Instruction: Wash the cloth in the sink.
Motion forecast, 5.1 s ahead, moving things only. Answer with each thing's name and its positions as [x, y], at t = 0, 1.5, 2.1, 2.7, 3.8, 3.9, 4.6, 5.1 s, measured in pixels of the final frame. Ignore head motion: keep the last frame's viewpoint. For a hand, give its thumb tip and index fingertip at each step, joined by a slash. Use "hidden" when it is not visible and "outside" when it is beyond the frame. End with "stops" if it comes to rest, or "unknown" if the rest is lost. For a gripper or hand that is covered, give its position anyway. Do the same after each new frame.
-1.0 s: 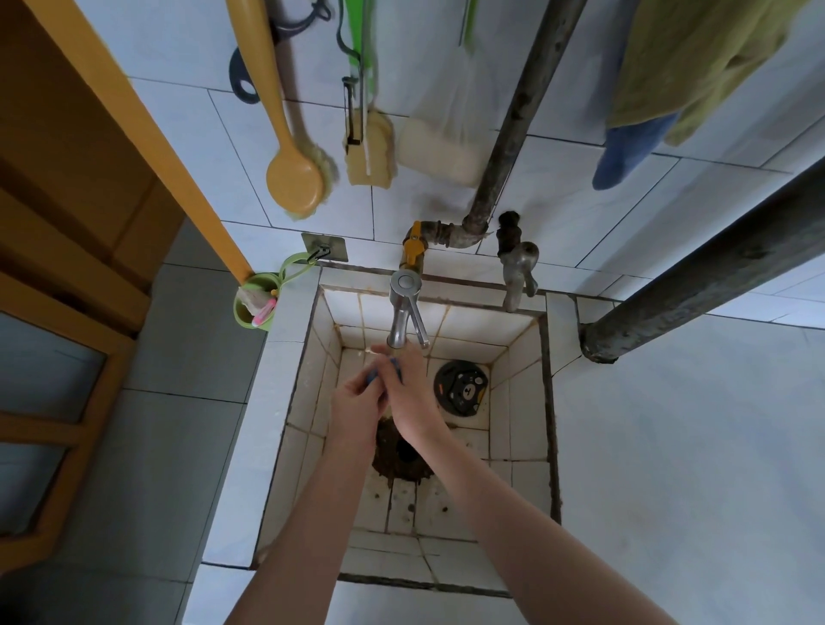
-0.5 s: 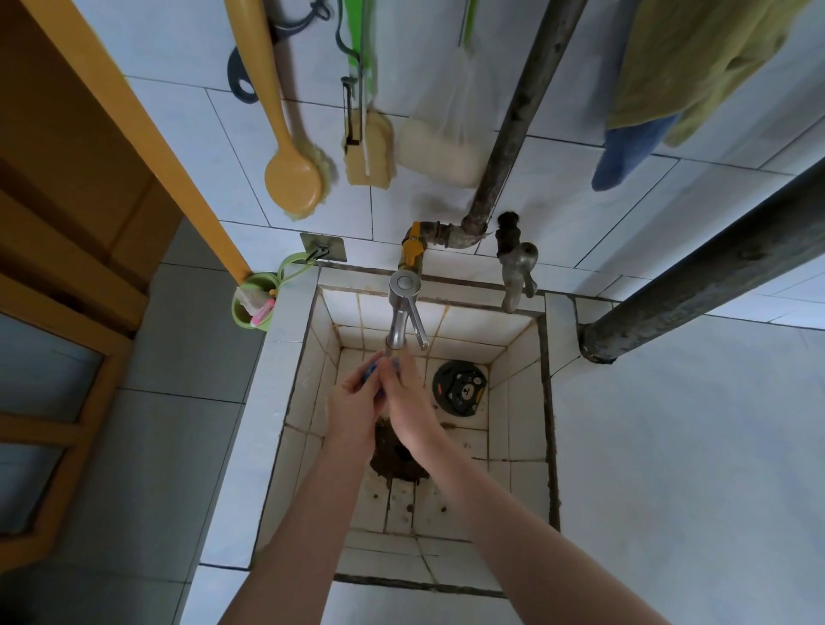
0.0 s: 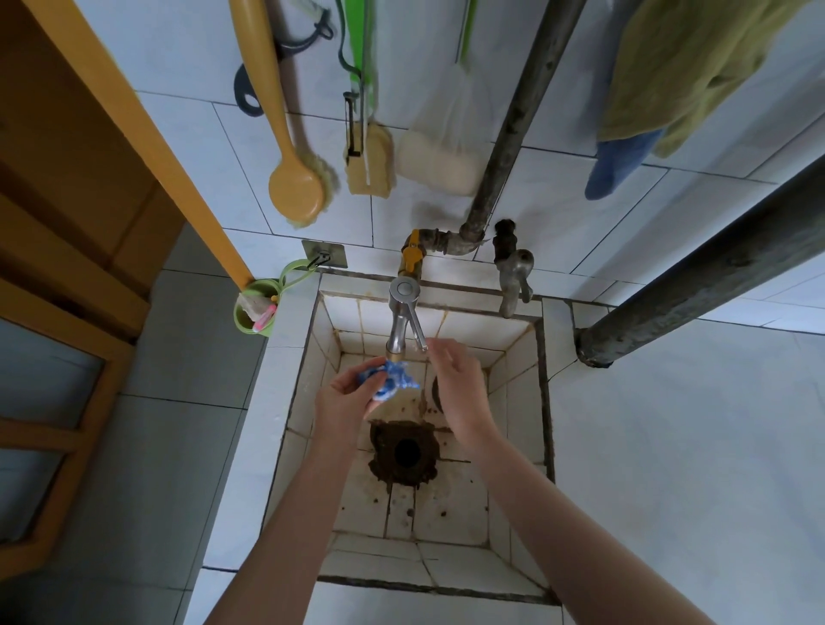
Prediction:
blue and white zigzag cloth: [389, 379] [427, 442] [452, 436] [486, 414] [490, 404] [487, 398] [491, 395] [478, 403]
left hand: [384, 379]/[384, 362] [418, 435]/[415, 398] [437, 439]/[428, 414] [393, 449]/[406, 435] [395, 458]/[408, 443] [393, 459]/[408, 443] [397, 464]/[410, 452] [401, 459]/[411, 443]
right hand: [428, 340]/[418, 338] [419, 405]/[407, 414] [431, 422]/[425, 413] [441, 381]/[462, 432] [444, 392]/[465, 424] [438, 396]/[463, 423] [467, 375]/[473, 413] [474, 370]/[497, 434]

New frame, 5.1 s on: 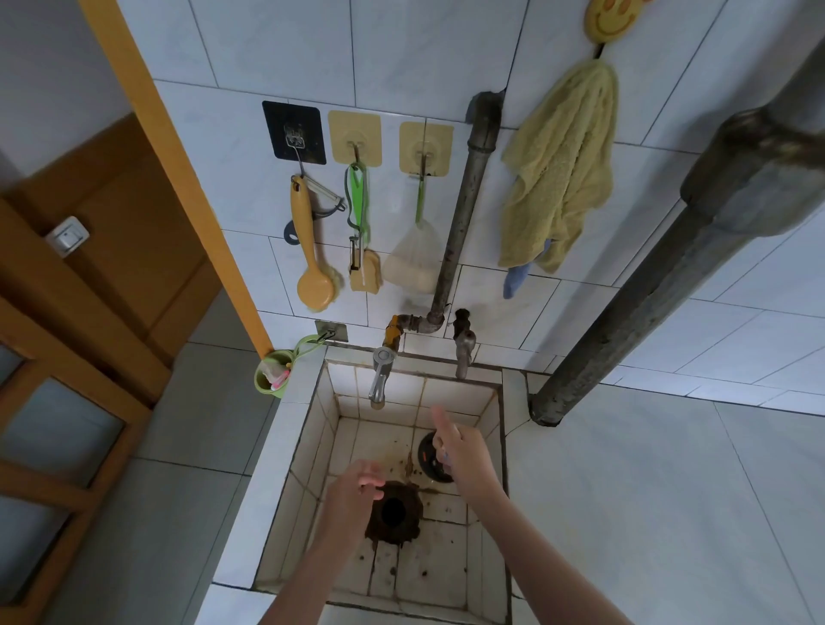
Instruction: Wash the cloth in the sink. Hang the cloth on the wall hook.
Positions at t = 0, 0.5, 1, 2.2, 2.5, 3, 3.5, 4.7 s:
blue and white zigzag cloth: [431, 435] [421, 442] [412, 448] [597, 445] [789, 415] outside outside outside
left hand: [377, 485]/[385, 473] [385, 474]/[392, 463] [416, 451]/[405, 439] [592, 435]/[586, 424] [757, 401]/[766, 408] outside outside outside
right hand: [425, 408]/[441, 456] [414, 421]/[426, 461] [407, 462]/[399, 445] [608, 422]/[614, 419] [798, 389]/[808, 389] outside outside outside

